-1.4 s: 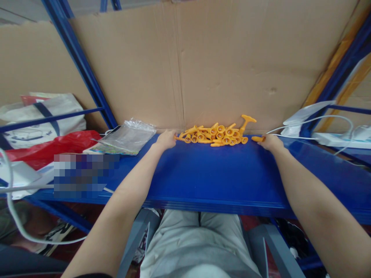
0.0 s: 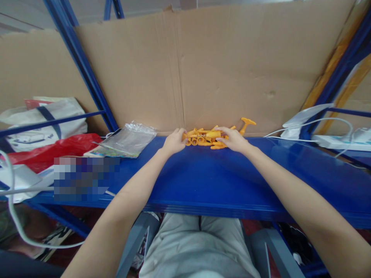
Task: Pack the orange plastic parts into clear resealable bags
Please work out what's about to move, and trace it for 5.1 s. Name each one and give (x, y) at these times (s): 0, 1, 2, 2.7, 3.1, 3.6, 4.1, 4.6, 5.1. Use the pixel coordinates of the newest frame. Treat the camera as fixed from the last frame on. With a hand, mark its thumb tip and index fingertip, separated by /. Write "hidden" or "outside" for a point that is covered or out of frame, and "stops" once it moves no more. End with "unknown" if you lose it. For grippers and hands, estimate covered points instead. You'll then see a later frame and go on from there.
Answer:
orange T-handle with metal screw: (189, 135) (195, 139) stops
left hand: (186, 139)/(187, 134) (192, 142)/(194, 139) (193, 142)/(195, 137) (196, 141)/(195, 137) stops
right hand: (216, 138)/(211, 130) (213, 141)/(210, 135) (212, 133)/(212, 137) (215, 130)/(216, 142) (212, 141)/(212, 136) (213, 129)/(216, 142) (213, 138)/(214, 136) (213, 131)/(217, 142) (211, 140)/(213, 136)

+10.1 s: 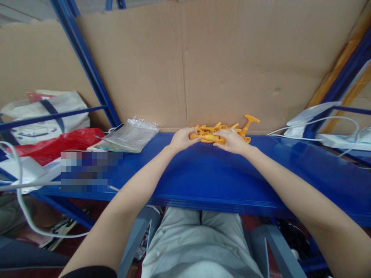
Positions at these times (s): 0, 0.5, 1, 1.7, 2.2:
orange T-handle with metal screw: (197, 136) (196, 136) (210, 115) hidden hidden
orange plastic cone socket: (213, 138) (213, 139) (224, 126) (239, 129) hidden
left hand: (199, 138)/(197, 135) (197, 139)/(198, 131) (194, 137)/(196, 125) (195, 138)/(198, 130) (195, 139)/(197, 133)
right hand: (213, 143)/(210, 136) (214, 144)/(211, 137) (224, 132)/(225, 125) (235, 129)/(239, 124) (234, 131)/(238, 121)

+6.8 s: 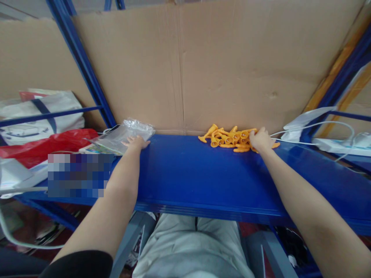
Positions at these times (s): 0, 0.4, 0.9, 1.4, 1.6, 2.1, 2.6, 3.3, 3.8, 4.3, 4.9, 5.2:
clear resealable bag: (123, 137) (128, 135) (135, 132) (173, 143) (175, 143) (177, 144) (176, 145) (181, 144) (176, 146) (175, 145) (184, 146) (190, 149)
orange T-handled plastic part: hidden hidden hidden (252, 132) (250, 132) (225, 120) (205, 147) (202, 149) (202, 151) (201, 151) (203, 148) (195, 150)
right hand: (252, 131)/(256, 131) (252, 131)/(257, 132) (252, 132)/(257, 132) (252, 132)/(257, 132) (253, 131)/(258, 132) (230, 122)/(231, 119) (211, 146)/(210, 143) (209, 151)/(208, 150) (208, 153)/(206, 150) (208, 153)/(206, 150) (201, 151)/(199, 149) (201, 151)/(202, 150)

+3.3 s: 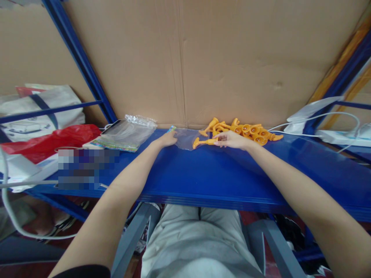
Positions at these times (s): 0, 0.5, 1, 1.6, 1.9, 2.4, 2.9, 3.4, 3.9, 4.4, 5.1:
clear resealable bag: (183, 138) (178, 140) (178, 139) (187, 140) (192, 143) (190, 140) (190, 138) (190, 138) (188, 139) (187, 141) (183, 140)
orange T-handled plastic part: (206, 142) (205, 144) (205, 144) (206, 140) (198, 143) (193, 139) (183, 140) (180, 141) (178, 144) (173, 144) (173, 144)
left hand: (174, 140)/(179, 136) (196, 141)/(192, 145) (195, 144)/(192, 146) (202, 146)/(205, 146) (186, 132)/(184, 134) (166, 140)/(163, 144) (168, 138)/(165, 142) (166, 138)/(164, 144) (178, 130)/(178, 128) (180, 131)/(179, 129) (172, 131)/(171, 129)
right hand: (211, 144)/(211, 143) (211, 146)/(208, 143) (210, 146)/(208, 143) (204, 144)/(202, 143) (203, 144)/(204, 143) (199, 141)/(200, 141) (190, 141)/(190, 141) (189, 144)/(186, 141) (185, 147)/(182, 143) (194, 137)/(191, 138) (208, 126)/(204, 127)

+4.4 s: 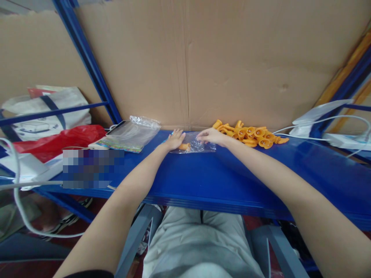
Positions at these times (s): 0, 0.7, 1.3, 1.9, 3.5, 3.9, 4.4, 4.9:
orange T-handled plastic part: (216, 126) (210, 130) (213, 127) (215, 132) (192, 141) (191, 141) stops
left hand: (184, 132)/(182, 130) (176, 132)/(174, 130) (177, 132)/(175, 130) (180, 133)/(178, 131) unknown
right hand: (197, 139)/(195, 139) (212, 128)/(208, 129) (217, 121)/(215, 121) (219, 132)/(219, 129) (197, 144)/(192, 141) (204, 149)/(197, 143) (198, 143)/(198, 145) (197, 141)/(197, 145)

